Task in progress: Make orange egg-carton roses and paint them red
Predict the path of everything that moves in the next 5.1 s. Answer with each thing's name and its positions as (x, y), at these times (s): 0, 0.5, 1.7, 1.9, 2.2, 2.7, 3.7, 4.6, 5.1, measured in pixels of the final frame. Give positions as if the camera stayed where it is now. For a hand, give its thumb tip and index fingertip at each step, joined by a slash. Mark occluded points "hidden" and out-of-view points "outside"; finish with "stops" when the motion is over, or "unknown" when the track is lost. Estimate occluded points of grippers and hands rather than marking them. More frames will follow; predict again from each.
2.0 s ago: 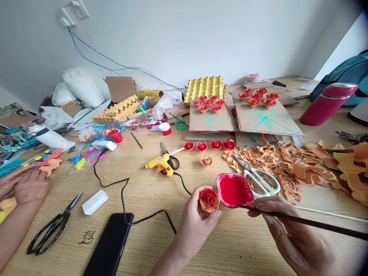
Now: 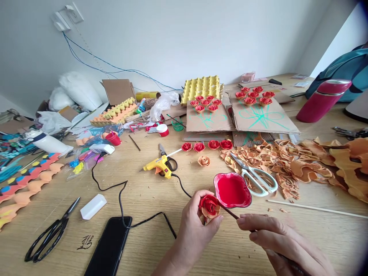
red and orange egg-carton rose: (210, 207) (208, 206) (207, 205) (206, 205) (205, 204) (204, 201) (211, 208) stops
long dark paintbrush: (267, 243) (267, 243) (271, 247) (281, 240) (295, 225) (293, 221) (283, 239) (284, 241) (289, 241)
left hand: (220, 217)/(214, 199) (219, 216)/(212, 198) (217, 214)/(211, 199) (217, 213)/(210, 199) (219, 214)/(209, 199) (216, 213)/(207, 196) (225, 220)/(217, 203) stops
right hand: (258, 253)/(245, 240) (257, 251)/(244, 240) (256, 247)/(243, 240) (260, 238)/(248, 229) (259, 220)/(249, 212) (258, 219)/(249, 211) (264, 239)/(250, 232) (265, 244)/(251, 233) (261, 240)/(249, 233)

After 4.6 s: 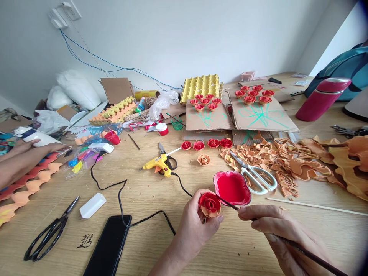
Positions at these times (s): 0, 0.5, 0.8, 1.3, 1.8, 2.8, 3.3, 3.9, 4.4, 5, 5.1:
long dark paintbrush: (283, 238) (289, 238) (289, 240) (294, 235) (298, 212) (290, 237) (291, 243) (297, 219) (299, 219) (292, 242) (293, 242)
left hand: (225, 218)/(217, 201) (219, 217)/(218, 201) (217, 219)/(219, 204) (221, 216)/(213, 198) (218, 213)/(211, 196) (222, 214)/(213, 199) (220, 213)/(212, 199) (216, 211)/(210, 192) (215, 211)/(214, 197) (220, 217)/(218, 199) (220, 217)/(218, 199)
right hand: (264, 242)/(250, 231) (260, 237)/(248, 230) (261, 236)/(248, 228) (264, 226)/(251, 221) (258, 212)/(248, 207) (265, 232)/(250, 229) (261, 238)/(248, 234) (260, 217)/(250, 202) (263, 217)/(252, 208) (261, 240)/(248, 232) (260, 236)/(248, 231)

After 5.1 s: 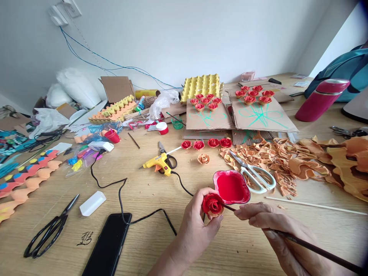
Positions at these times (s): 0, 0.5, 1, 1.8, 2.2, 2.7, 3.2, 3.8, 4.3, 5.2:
red and orange egg-carton rose: (213, 205) (212, 205) (210, 204) (209, 202) (207, 201) (207, 201) (206, 203) (208, 205) stops
long dark paintbrush: (290, 238) (284, 239) (281, 237) (269, 239) (277, 239) (300, 219) (299, 214) (281, 236) (266, 243) (275, 243)
left hand: (219, 215)/(218, 197) (219, 215)/(217, 198) (219, 215)/(214, 197) (219, 213)/(214, 197) (217, 211)/(212, 195) (218, 212)/(213, 195) (220, 213)/(214, 199) (227, 216)/(218, 200) (224, 216)/(218, 189) (223, 218)/(217, 188)
right hand: (259, 233)/(246, 228) (261, 239)/(248, 230) (264, 244)/(250, 230) (256, 243)/(245, 237) (258, 242)/(248, 237) (257, 214)/(246, 207) (263, 215)/(252, 206) (263, 237)/(249, 231) (261, 248)/(248, 246) (263, 245)/(252, 244)

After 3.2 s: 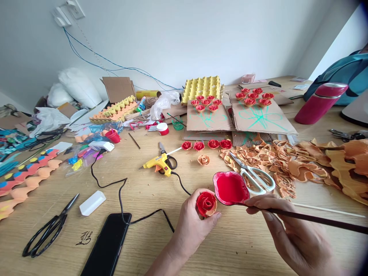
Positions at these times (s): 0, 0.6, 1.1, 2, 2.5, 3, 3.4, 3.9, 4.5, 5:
long dark paintbrush: (298, 215) (280, 238) (265, 244) (274, 244) (276, 238) (277, 239) (296, 225) (296, 222) (298, 220) (293, 217)
left hand: (219, 214)/(214, 200) (226, 216)/(218, 201) (224, 217)/(218, 190) (222, 219)/(217, 189) (225, 216)/(213, 188) (229, 215)/(215, 198) (227, 214)/(210, 195) (222, 213)/(212, 193) (217, 212)/(210, 189) (221, 212)/(212, 192)
right hand: (262, 216)/(251, 207) (262, 238)/(248, 232) (261, 248)/(248, 247) (262, 246)/(251, 245) (263, 250)/(249, 235) (263, 250)/(251, 234) (272, 223)/(258, 213) (257, 218)/(246, 207) (255, 216)/(244, 209) (278, 218)/(260, 213)

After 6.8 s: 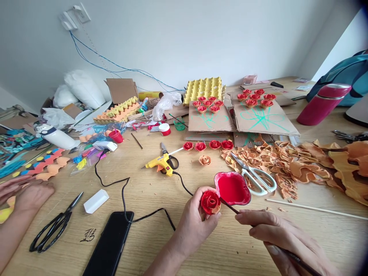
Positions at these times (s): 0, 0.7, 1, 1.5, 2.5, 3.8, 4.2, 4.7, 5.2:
long dark paintbrush: (269, 238) (275, 245) (276, 244) (277, 241) (296, 226) (260, 243) (265, 245) (265, 246) (263, 243)
left hand: (219, 216)/(217, 195) (219, 216)/(219, 198) (218, 215)/(217, 196) (220, 212)/(212, 192) (215, 208)/(209, 190) (213, 211)/(213, 194) (214, 211)/(214, 193) (212, 213)/(214, 194) (214, 210)/(211, 192)
right hand: (259, 243)/(247, 240) (257, 247)/(248, 246) (260, 248)/(251, 245) (263, 253)/(249, 239) (255, 219)/(244, 210) (258, 252)/(245, 244) (255, 252)/(244, 247) (256, 254)/(244, 249) (259, 253)/(246, 246)

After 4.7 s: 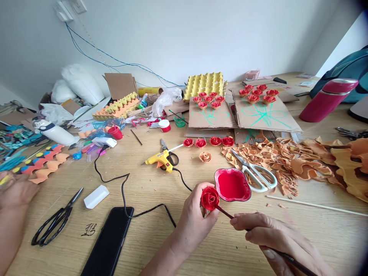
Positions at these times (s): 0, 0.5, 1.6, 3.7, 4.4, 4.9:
red and orange egg-carton rose: (210, 199) (208, 197) (204, 193) (209, 198) (211, 202) (213, 205)
long dark paintbrush: (266, 242) (264, 239) (294, 222) (269, 233) (272, 234) (273, 235)
left hand: (212, 209)/(215, 190) (214, 207)/(211, 188) (214, 204)/(207, 186) (218, 210)/(213, 189) (220, 213)/(215, 194) (218, 213)/(219, 197)
right hand: (256, 250)/(244, 245) (259, 249)/(246, 242) (257, 217)/(247, 210) (271, 246)/(254, 232) unknown

